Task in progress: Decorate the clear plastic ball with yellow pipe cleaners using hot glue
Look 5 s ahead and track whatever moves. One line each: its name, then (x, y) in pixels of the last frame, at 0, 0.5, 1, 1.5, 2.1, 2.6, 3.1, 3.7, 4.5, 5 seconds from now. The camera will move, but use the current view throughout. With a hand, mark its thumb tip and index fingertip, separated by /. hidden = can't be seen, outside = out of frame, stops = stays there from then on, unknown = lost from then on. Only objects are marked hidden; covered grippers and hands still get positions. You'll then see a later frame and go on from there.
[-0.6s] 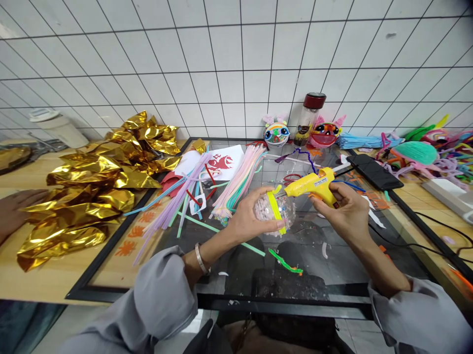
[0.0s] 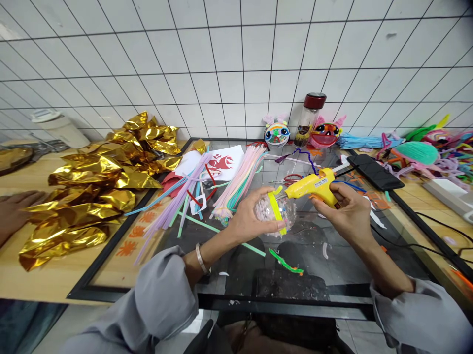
yellow hot glue gun: (316, 184) (315, 186) (317, 182) (324, 180) (319, 188) (317, 196) (314, 197) (326, 183) (324, 187) (318, 186)
left hand: (284, 225)/(274, 191) (283, 224)/(273, 191) (285, 226)/(277, 192) (283, 224)/(279, 195) (284, 224)/(278, 198) (283, 224)/(279, 199) (283, 228)/(282, 202) (282, 237)/(279, 201) (287, 237)/(277, 194) (286, 233)/(276, 193)
right hand: (312, 199)/(322, 196) (312, 201)/(320, 196) (312, 196)/(321, 192) (317, 193)/(325, 190) (314, 197)/(324, 200) (315, 203)/(323, 205) (315, 204)/(321, 202) (319, 195)/(329, 190) (318, 199)/(330, 198) (315, 200)/(325, 197)

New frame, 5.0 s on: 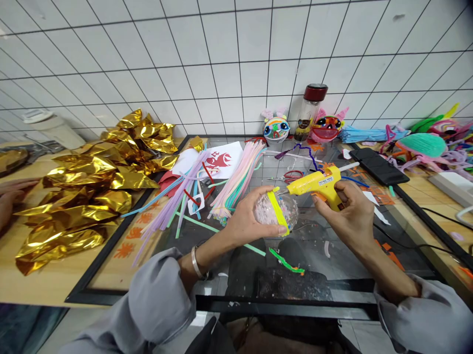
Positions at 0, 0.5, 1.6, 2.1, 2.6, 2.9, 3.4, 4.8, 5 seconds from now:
right hand: (316, 197)/(327, 194) (313, 199)/(323, 196) (313, 202)/(324, 197) (312, 199)/(321, 196) (313, 202)/(325, 198) (313, 199)/(324, 197) (314, 201)/(327, 199) (319, 200)/(333, 201) (319, 199)/(335, 201)

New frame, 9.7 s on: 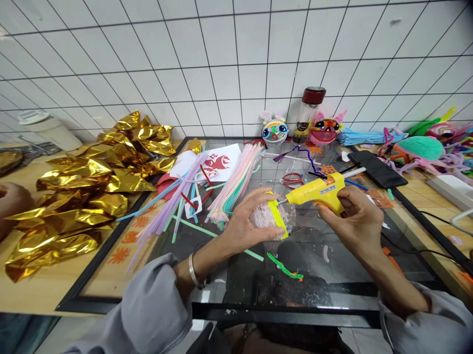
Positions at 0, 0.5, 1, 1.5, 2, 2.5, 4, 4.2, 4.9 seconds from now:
clear plastic ball with yellow trim: (273, 214) (273, 214) (273, 215) (273, 214) (273, 214) (271, 213) (272, 223) stops
yellow hot glue gun: (321, 190) (323, 189) (322, 189) (324, 190) (328, 184) (325, 195) (329, 205) stops
left hand: (283, 235)/(279, 200) (281, 232)/(279, 200) (281, 233)/(278, 201) (282, 232)/(279, 199) (282, 232)/(278, 200) (279, 228)/(275, 197) (283, 239)/(281, 204) (282, 239)/(281, 205) (282, 241)/(274, 191)
right hand: (318, 205)/(332, 204) (319, 205)/(334, 205) (320, 205)/(333, 206) (321, 205)/(334, 204) (321, 200)/(331, 197) (322, 203)/(332, 209) (293, 206)/(280, 209) (293, 206)/(280, 210) (294, 210)/(280, 210)

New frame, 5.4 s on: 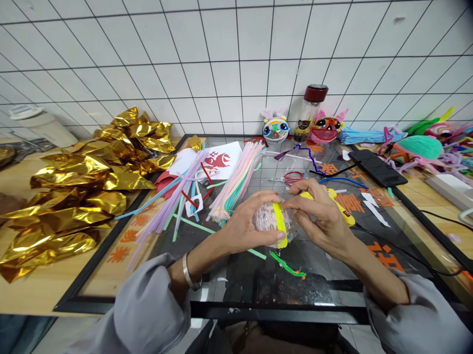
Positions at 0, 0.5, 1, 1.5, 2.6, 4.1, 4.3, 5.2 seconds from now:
bundle of pastel pipe cleaners: (236, 181) (236, 181) (236, 181) (236, 181) (236, 181) (234, 190) (234, 189) (237, 185)
left hand: (283, 237)/(281, 203) (283, 237)/(282, 203) (284, 235)/(283, 204) (286, 236)/(285, 205) (287, 236)/(284, 204) (289, 239)/(286, 207) (289, 239)/(286, 205) (282, 226)/(277, 202)
right hand: (298, 209)/(282, 209) (299, 210)/(281, 209) (304, 212)/(282, 210) (300, 204)/(301, 206) (282, 185)/(289, 193) (239, 181)/(235, 187) (239, 181)/(239, 186) (195, 159)/(191, 168)

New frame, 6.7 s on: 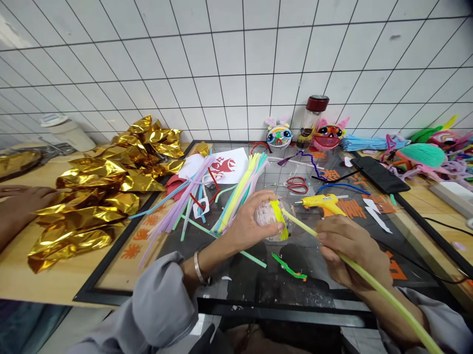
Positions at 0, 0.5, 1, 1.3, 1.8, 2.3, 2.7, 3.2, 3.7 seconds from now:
long pale yellow pipe cleaner: (358, 268) (345, 283) (341, 279) stops
left hand: (280, 226)/(278, 201) (280, 225)/(278, 200) (280, 227)/(278, 202) (279, 228)/(278, 203) (281, 228)/(280, 205) (283, 229)/(282, 208) (283, 230)/(283, 209) (283, 235)/(284, 208) (284, 258)/(285, 207)
right hand: (321, 245)/(313, 245) (301, 230)/(292, 231) (305, 232)/(292, 231) (302, 230)/(291, 230) (302, 230)/(288, 230) (300, 232)/(287, 230) stops

